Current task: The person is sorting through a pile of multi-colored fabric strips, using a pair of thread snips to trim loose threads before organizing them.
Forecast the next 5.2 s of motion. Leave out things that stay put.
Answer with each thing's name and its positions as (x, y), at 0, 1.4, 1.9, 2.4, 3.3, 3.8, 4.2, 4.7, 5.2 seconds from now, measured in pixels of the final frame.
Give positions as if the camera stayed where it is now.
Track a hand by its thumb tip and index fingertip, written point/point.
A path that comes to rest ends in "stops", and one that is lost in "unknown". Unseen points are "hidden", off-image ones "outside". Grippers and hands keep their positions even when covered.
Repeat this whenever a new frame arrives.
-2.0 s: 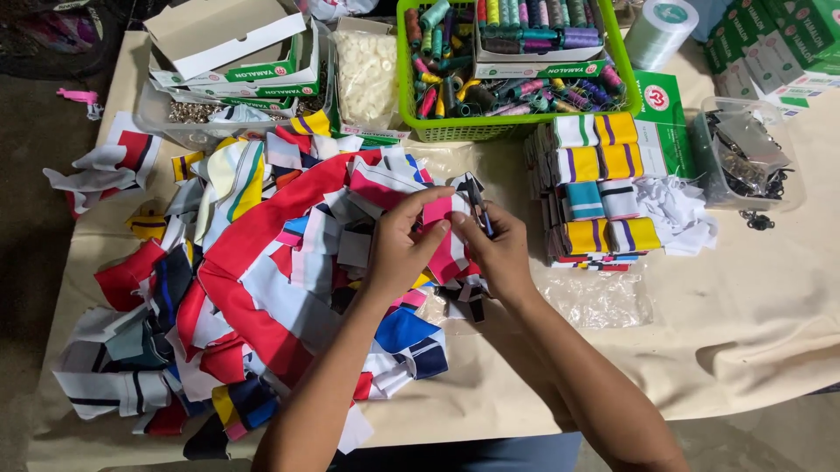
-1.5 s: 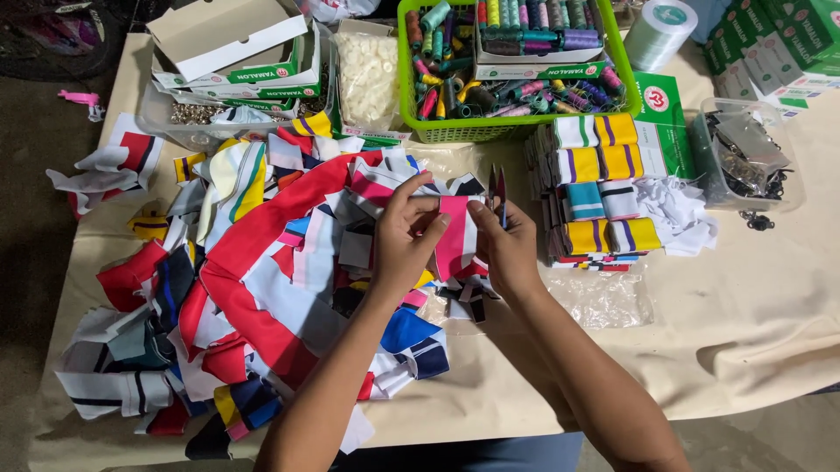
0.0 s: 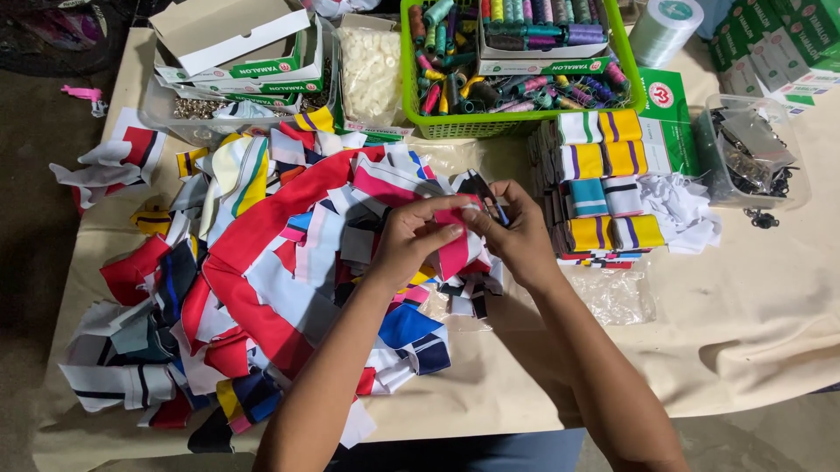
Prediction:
pink and white fabric strip: (453, 244) (418, 201) (434, 208) (436, 207) (442, 211) (445, 212) stops
thread snips: (491, 202) (453, 215) (466, 209) (464, 211) (470, 210) (473, 210) stops
left hand: (461, 230)/(466, 201) (439, 213)/(426, 165) (457, 221)/(447, 173) (457, 224)/(445, 176) (465, 227)/(454, 178) (468, 233)/(456, 177) stops
right hand: (464, 211)/(480, 201) (465, 206)/(454, 249) (475, 205)/(477, 242) (475, 207)/(477, 245) (476, 205)/(476, 241) stops

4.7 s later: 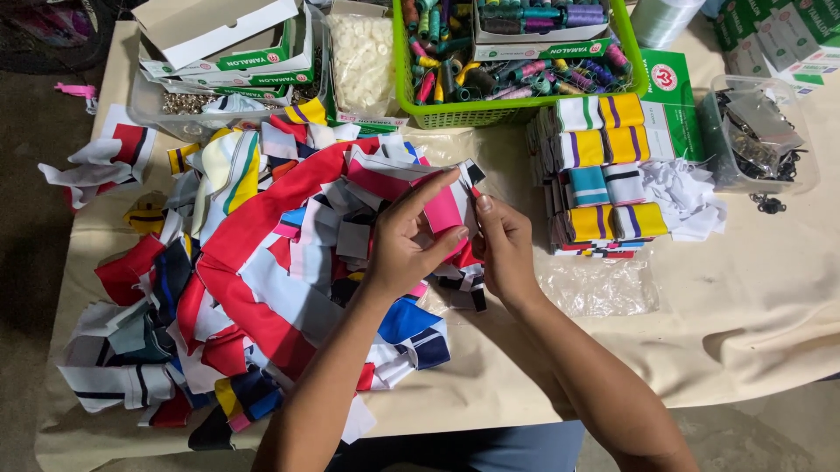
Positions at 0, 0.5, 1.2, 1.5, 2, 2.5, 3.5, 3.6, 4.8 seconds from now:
left hand: (470, 229)/(456, 169) (467, 229)/(455, 168) (471, 234)/(459, 174) (470, 233)/(459, 172) (473, 238)/(459, 169) (474, 243)/(459, 168) (472, 240)/(448, 161) (473, 243)/(451, 162) (477, 251)/(464, 171)

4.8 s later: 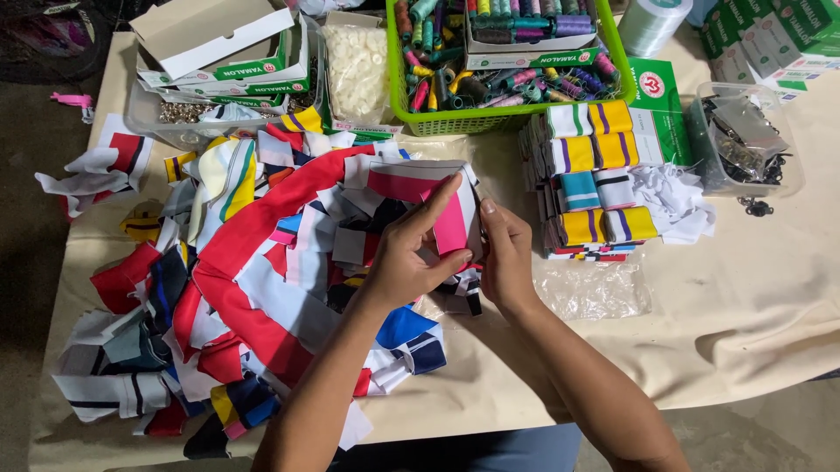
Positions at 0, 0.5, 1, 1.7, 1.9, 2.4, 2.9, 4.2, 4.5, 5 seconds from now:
pink and white fabric strip: (451, 220) (456, 223) (458, 228) (455, 233) (441, 222) (465, 225) (432, 238) (413, 226) (441, 228) (441, 246)
thread snips: (480, 210) (482, 206) (484, 207) (498, 187) (483, 205) (508, 185) (471, 206) (508, 191) (483, 203) (478, 198)
left hand: (470, 255)/(457, 177) (473, 257)/(464, 183) (474, 260)/(471, 189) (472, 278)/(473, 187) (463, 250)/(445, 154) (397, 181)/(407, 188) (422, 202)/(420, 229) (422, 213)/(415, 204) (455, 246)/(447, 220) (446, 212)/(456, 200)
right hand: (480, 192)/(460, 229) (486, 198)/(469, 233) (484, 188)/(467, 224) (469, 193)/(479, 212) (449, 222)/(470, 232) (480, 210)/(494, 210) (448, 222)/(449, 220) (482, 190)/(486, 172) (450, 215)/(462, 230) (448, 212)/(464, 228)

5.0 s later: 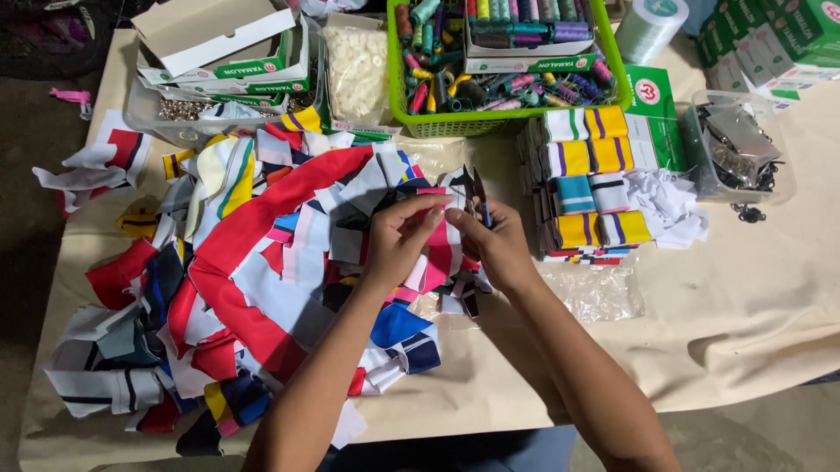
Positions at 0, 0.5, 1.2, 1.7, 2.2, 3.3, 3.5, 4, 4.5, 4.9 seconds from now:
pink and white fabric strip: (440, 245) (438, 243) (443, 240) (421, 229) (406, 225) (414, 226) (413, 226) (415, 226) (419, 224) (422, 225)
thread snips: (476, 198) (476, 199) (482, 195) (487, 187) (444, 212) (442, 217) (441, 217) (446, 217) stops
left hand: (445, 211)/(455, 199) (445, 217)/(446, 184) (447, 213)/(435, 172) (423, 203)/(412, 175) (407, 198)/(376, 157) (424, 206)/(393, 163) (425, 206)/(392, 163) (421, 207)/(388, 163) (431, 212)/(399, 164) (434, 216)/(402, 166)
right hand: (447, 211)/(463, 228) (450, 219)/(457, 225) (456, 215)/(462, 221) (467, 203)/(464, 224) (456, 205)/(449, 238) (455, 213)/(441, 245) stops

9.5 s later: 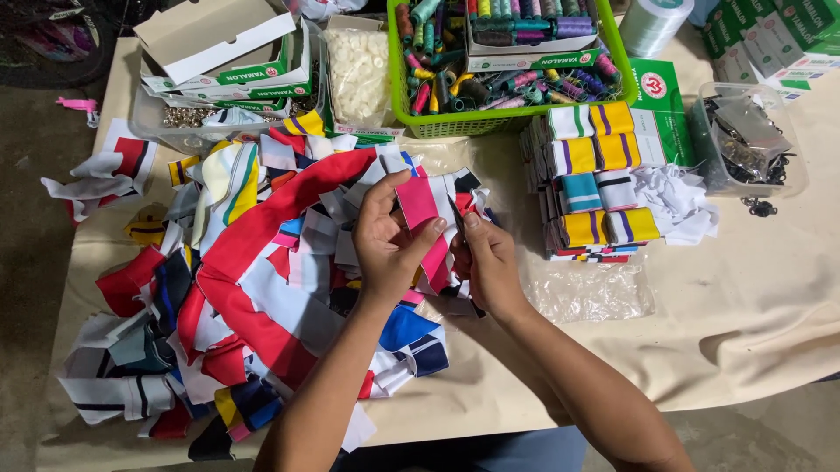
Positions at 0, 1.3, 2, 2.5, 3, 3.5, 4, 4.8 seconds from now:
pink and white fabric strip: (428, 226) (437, 226) (440, 226) (442, 227) (446, 225) (447, 225) (448, 226) (454, 233)
thread snips: (458, 218) (468, 214) (472, 212) (472, 211) (474, 212) (476, 210) (477, 210) (488, 200)
left hand: (443, 226)/(403, 175) (453, 231)/(419, 179) (457, 234)/(426, 184) (459, 234)/(432, 187) (464, 235)/(438, 188) (464, 236)/(438, 188) (466, 238)/(444, 190) (469, 259)/(477, 198)
right hand: (471, 212)/(453, 248) (477, 209)/(471, 245) (479, 205)/(477, 246) (481, 205)/(477, 246) (484, 204)/(479, 245) (486, 201)/(480, 246) (485, 201)/(481, 245) (463, 201)/(470, 215)

